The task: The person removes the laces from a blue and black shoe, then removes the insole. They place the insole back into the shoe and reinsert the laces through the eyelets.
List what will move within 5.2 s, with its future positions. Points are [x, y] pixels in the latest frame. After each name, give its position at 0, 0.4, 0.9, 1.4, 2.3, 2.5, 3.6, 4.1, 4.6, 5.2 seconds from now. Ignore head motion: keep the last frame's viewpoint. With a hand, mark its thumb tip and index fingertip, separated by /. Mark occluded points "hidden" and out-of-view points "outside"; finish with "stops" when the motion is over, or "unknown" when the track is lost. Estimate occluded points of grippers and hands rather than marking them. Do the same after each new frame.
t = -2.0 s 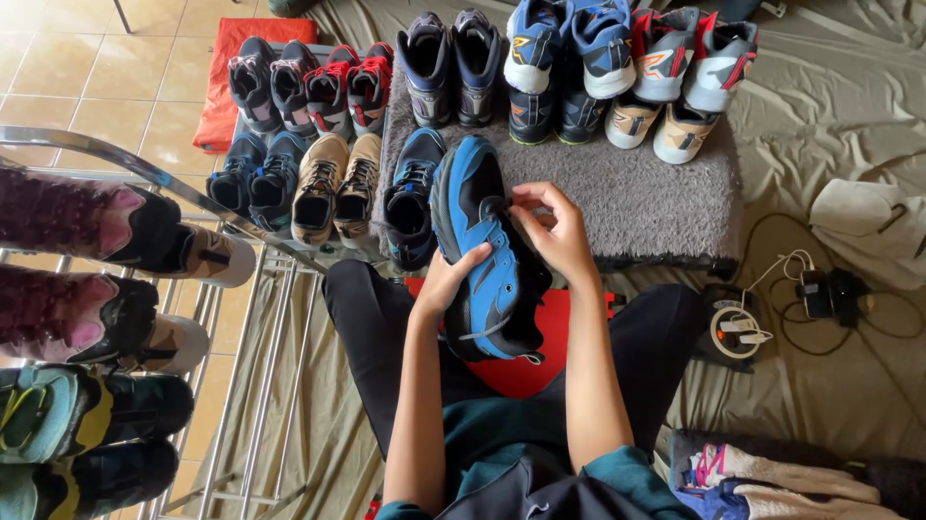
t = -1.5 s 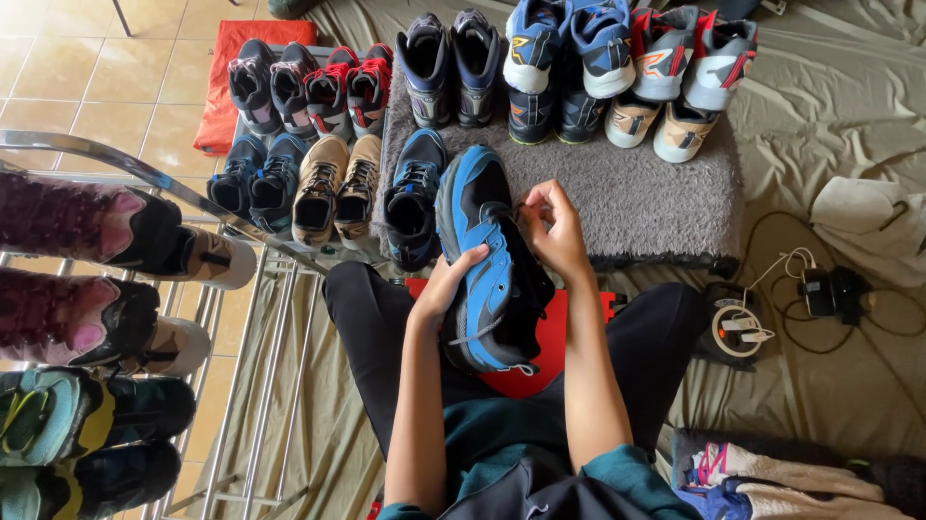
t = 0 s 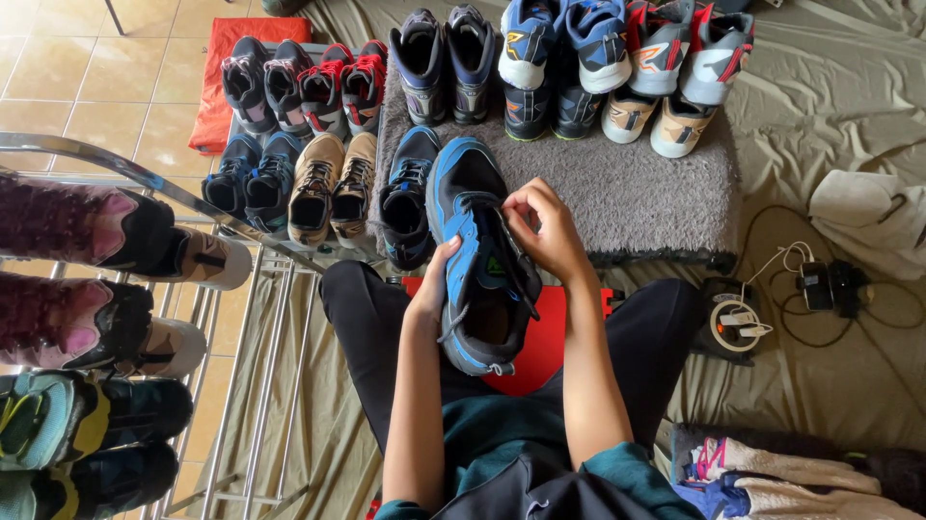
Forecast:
dark grey shoelace: [499, 221] [524, 211] [509, 220] [522, 208] [513, 222] [520, 216] [511, 221] [540, 201] [512, 224] [516, 222]
left hand: [467, 227]/[474, 243] [488, 255]/[470, 228] [475, 249]/[464, 231] [466, 249]/[479, 252] [477, 251]/[471, 237] [471, 251]/[469, 238] [475, 256]/[458, 235] [484, 256]/[467, 232] [480, 252]/[467, 236] [462, 246]/[486, 250]
right hand: [504, 210]/[504, 206] [544, 197]/[542, 188] [521, 238]/[517, 216] [555, 204]/[550, 201] [523, 225]/[518, 211] [544, 210]/[538, 200] [521, 220]/[518, 216] [568, 199]/[565, 197] [521, 210]/[519, 217] [570, 188]/[570, 193]

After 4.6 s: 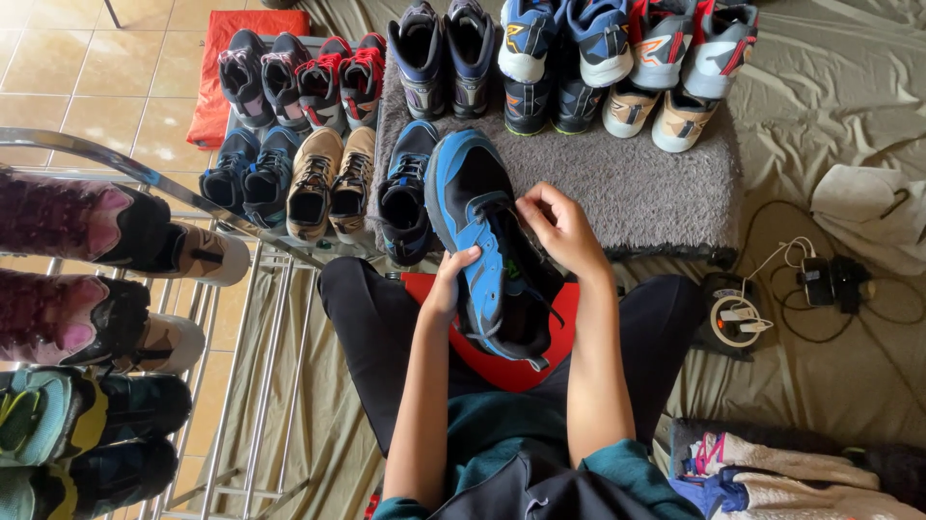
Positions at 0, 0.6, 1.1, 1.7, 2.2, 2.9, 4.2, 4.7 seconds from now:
blue and black shoe: [485, 246] [484, 247] [473, 251] [473, 252] [476, 248] [480, 244] [467, 241] [455, 236]
dark grey shoelace: [509, 215] [513, 213] [481, 222] [501, 214] [486, 221] [491, 229] [479, 209] [487, 226]
left hand: [477, 244]/[464, 229] [459, 239]/[483, 242] [447, 226]/[433, 220] [448, 224]/[436, 214] [478, 212]/[436, 213] [489, 220]/[435, 223] [430, 215]/[425, 223] [423, 218]/[411, 220]
right hand: [518, 201]/[516, 208] [567, 179]/[567, 184] [488, 221]/[491, 228] [566, 172]/[563, 187] [493, 220]/[498, 216] [517, 200]/[520, 180] [491, 208]/[493, 209] [508, 241]/[509, 229]

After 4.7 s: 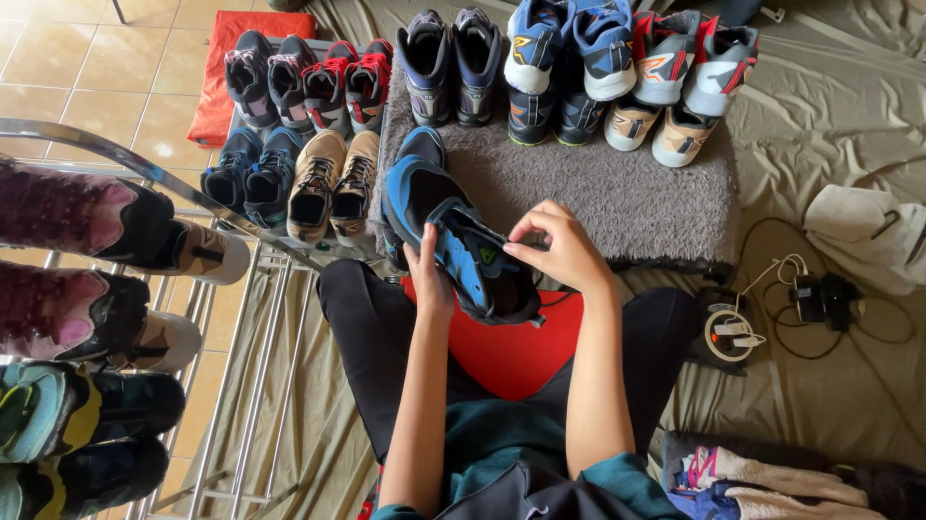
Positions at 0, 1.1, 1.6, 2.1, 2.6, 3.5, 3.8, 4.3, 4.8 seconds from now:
blue and black shoe: [459, 244] [492, 251] [477, 252] [483, 260] [467, 255] [469, 249] [466, 253] [472, 253] [481, 241]
dark grey shoelace: [492, 235] [501, 229] [489, 222] [481, 235] [472, 226] [483, 210] [473, 234] [485, 213] [487, 220]
left hand: [428, 226]/[415, 227] [491, 245]/[478, 226] [479, 233]/[460, 223] [476, 238]/[461, 228] [455, 231]/[444, 232] [466, 227]/[442, 223] [454, 225]/[443, 222] [463, 228]/[447, 232] [475, 214]/[456, 216]
right hand: [512, 251]/[513, 240] [507, 235]/[515, 234] [503, 212]/[504, 216] [482, 237]/[499, 238] [485, 217]/[495, 227] [492, 197]/[489, 187] [474, 220]/[462, 217] [506, 184]/[511, 188] [491, 226]/[489, 207]

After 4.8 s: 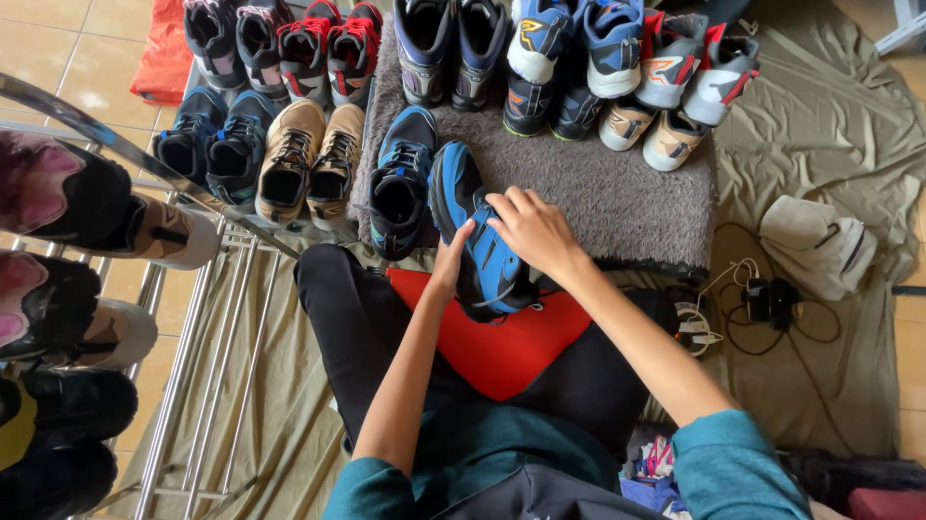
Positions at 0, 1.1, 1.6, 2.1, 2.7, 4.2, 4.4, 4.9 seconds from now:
blue and black shoe: [479, 235] [476, 238] [483, 239] [480, 238] [482, 238] [488, 238] [490, 239] [500, 239]
dark grey shoelace: [488, 214] [487, 217] [498, 221] [506, 217] [502, 213] [506, 213] [507, 214] [533, 196]
left hand: [478, 207]/[452, 205] [477, 223]/[434, 209] [491, 229]/[448, 207] [482, 225]/[447, 209] [483, 226]/[453, 216] [491, 224]/[454, 209] [495, 225]/[455, 207] [508, 224]/[464, 205]
right hand: [491, 220]/[491, 200] [487, 226]/[484, 209] [501, 223]/[510, 228] [529, 186]/[533, 192] [515, 204]/[513, 215] [504, 219]/[505, 203] [506, 219]/[506, 217] [562, 196]/[565, 196]

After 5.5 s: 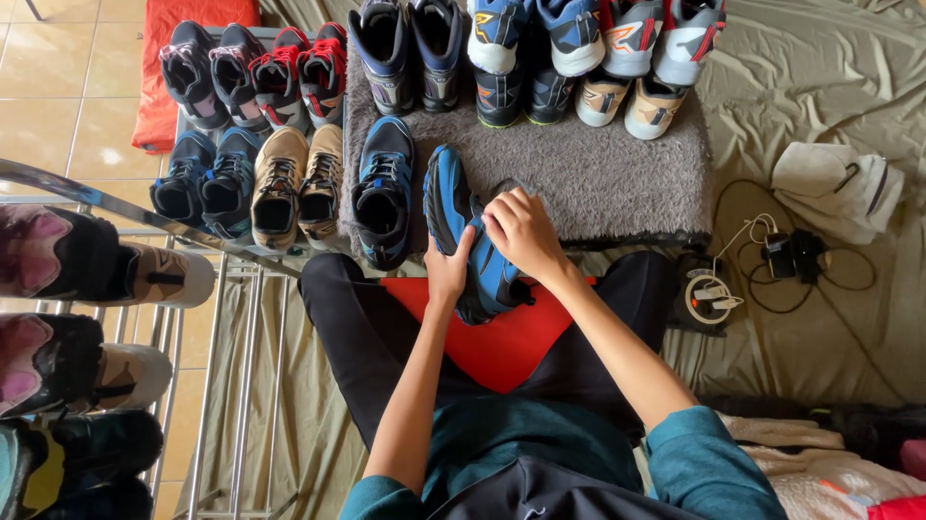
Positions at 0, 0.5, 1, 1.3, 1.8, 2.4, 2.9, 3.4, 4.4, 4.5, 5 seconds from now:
blue and black shoe: [472, 237] [482, 235] [492, 236] [473, 236] [479, 234] [449, 222] [457, 240] [483, 244] [477, 237] [475, 237] [481, 232]
dark grey shoelace: [493, 195] [497, 212] [511, 216] [516, 199] [504, 230] [526, 245] [550, 232] [523, 194] [534, 193] [528, 193] [514, 199]
left hand: [471, 223]/[441, 214] [486, 224]/[442, 208] [495, 226]/[447, 204] [474, 226]/[441, 213] [463, 225]/[449, 207] [442, 217]/[417, 209] [426, 220]/[451, 224] [491, 226]/[473, 216] [489, 214]/[460, 215] [481, 217]/[457, 221] [484, 216]/[466, 219]
right hand: [486, 217]/[489, 221] [504, 218]/[508, 215] [508, 216]/[507, 211] [536, 197]/[537, 200] [516, 228]/[503, 220] [517, 248]/[518, 249] [580, 195]/[566, 197] [533, 197]/[519, 184] [495, 224]/[502, 226] [503, 219]/[510, 226] [530, 209]/[530, 191]

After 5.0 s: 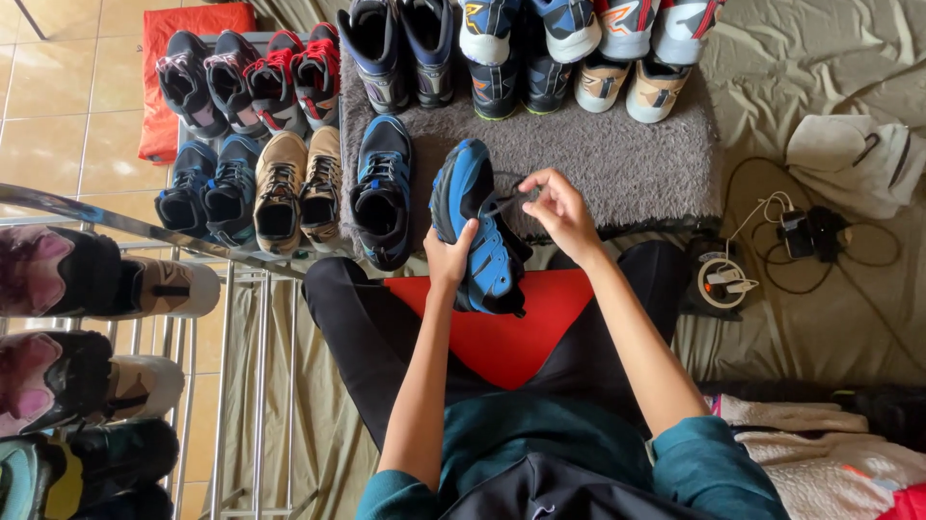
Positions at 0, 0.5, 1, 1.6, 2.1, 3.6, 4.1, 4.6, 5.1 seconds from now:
right hand: [525, 205]/[524, 187] [505, 218]/[501, 208] [549, 192]/[542, 182] [525, 205]/[520, 200] [527, 219]/[519, 189] [506, 214]/[506, 213] [531, 199]/[530, 184] [511, 203]/[510, 207] [519, 209]/[519, 171]

